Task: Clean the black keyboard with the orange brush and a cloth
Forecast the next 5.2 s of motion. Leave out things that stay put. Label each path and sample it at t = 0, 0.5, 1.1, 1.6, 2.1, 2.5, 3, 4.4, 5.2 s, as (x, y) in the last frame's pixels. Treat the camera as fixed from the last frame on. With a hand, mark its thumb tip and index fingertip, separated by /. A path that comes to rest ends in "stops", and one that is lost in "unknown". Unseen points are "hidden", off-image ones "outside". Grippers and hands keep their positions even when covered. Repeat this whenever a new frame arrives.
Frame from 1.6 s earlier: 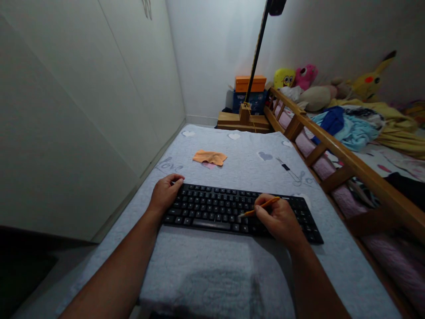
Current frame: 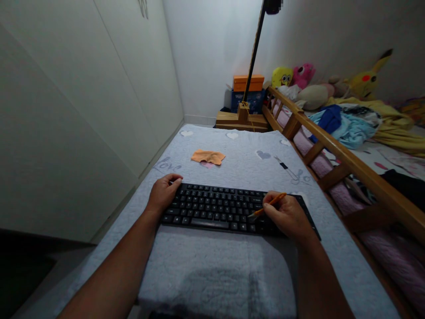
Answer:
orange cleaning brush: (267, 206) (269, 205) (258, 209) (251, 207) (251, 209) (257, 204) (257, 202) (255, 195) (257, 193)
right hand: (265, 206)/(265, 212) (266, 204)/(267, 210) (254, 211)/(252, 211) (248, 206)/(247, 210) (247, 206)/(248, 212) (253, 203)/(251, 208) (253, 200)/(250, 205) (252, 193)/(249, 197) (253, 192)/(249, 194)

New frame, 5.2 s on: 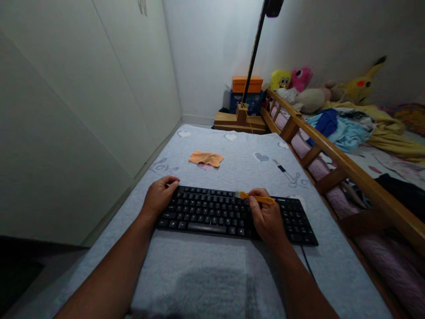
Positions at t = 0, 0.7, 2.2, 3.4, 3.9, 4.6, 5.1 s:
orange cleaning brush: (255, 198) (261, 202) (259, 196) (267, 195) (266, 199) (267, 200) (257, 199)
right hand: (251, 196)/(247, 199) (259, 199)/(255, 206) (256, 195)/(251, 197) (264, 194)/(259, 196) (264, 196)/(259, 201) (264, 197)/(261, 201) (253, 197)/(252, 203)

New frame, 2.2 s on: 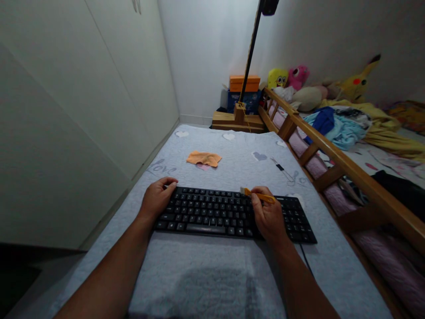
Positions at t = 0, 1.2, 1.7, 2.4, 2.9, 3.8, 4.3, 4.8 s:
orange cleaning brush: (258, 195) (266, 194) (265, 198) (266, 199) (256, 199) (278, 201) (266, 201) (266, 199)
right hand: (255, 194)/(250, 196) (263, 194)/(258, 196) (262, 196)/(258, 201) (263, 196)/(260, 201) (252, 196)/(251, 202) (273, 196)/(273, 204) (264, 197)/(261, 203) (263, 196)/(260, 202)

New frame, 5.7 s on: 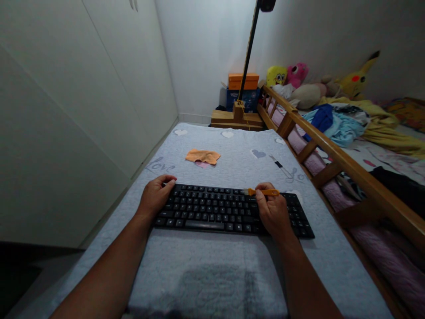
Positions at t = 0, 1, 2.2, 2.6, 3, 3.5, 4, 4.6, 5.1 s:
orange cleaning brush: (262, 192) (268, 190) (256, 190) (251, 193) (253, 195) (252, 195) (255, 196) (253, 200) (253, 201)
right hand: (260, 190)/(256, 194) (264, 188)/(260, 191) (253, 190)/(249, 189) (248, 193)/(244, 194) (249, 193)/(246, 198) (248, 193)/(244, 198) (251, 193)/(247, 199) (249, 195)/(246, 203) (250, 197)/(246, 204)

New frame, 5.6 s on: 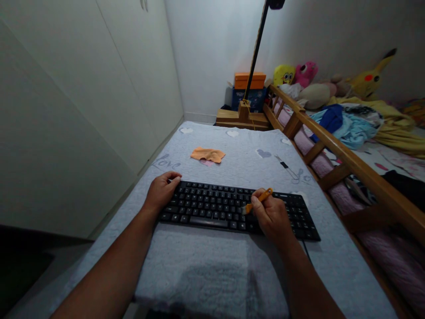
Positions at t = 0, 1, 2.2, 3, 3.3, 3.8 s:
orange cleaning brush: (258, 201) (257, 205) (253, 211) (254, 206) stops
right hand: (254, 196)/(251, 203) (252, 201)/(251, 211) (248, 207)/(248, 217) (249, 201)/(248, 210) (249, 202)/(248, 211) (251, 203)/(250, 213)

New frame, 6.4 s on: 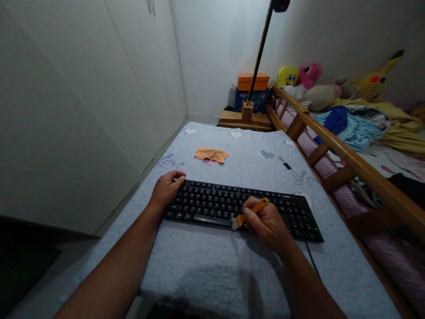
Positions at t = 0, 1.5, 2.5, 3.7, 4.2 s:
orange cleaning brush: (250, 213) (254, 210) (250, 208) (255, 205) (262, 202)
right hand: (246, 208)/(247, 219) (249, 205)/(249, 215) (245, 205)/(243, 212) (252, 200)/(250, 209) (256, 197)/(253, 205)

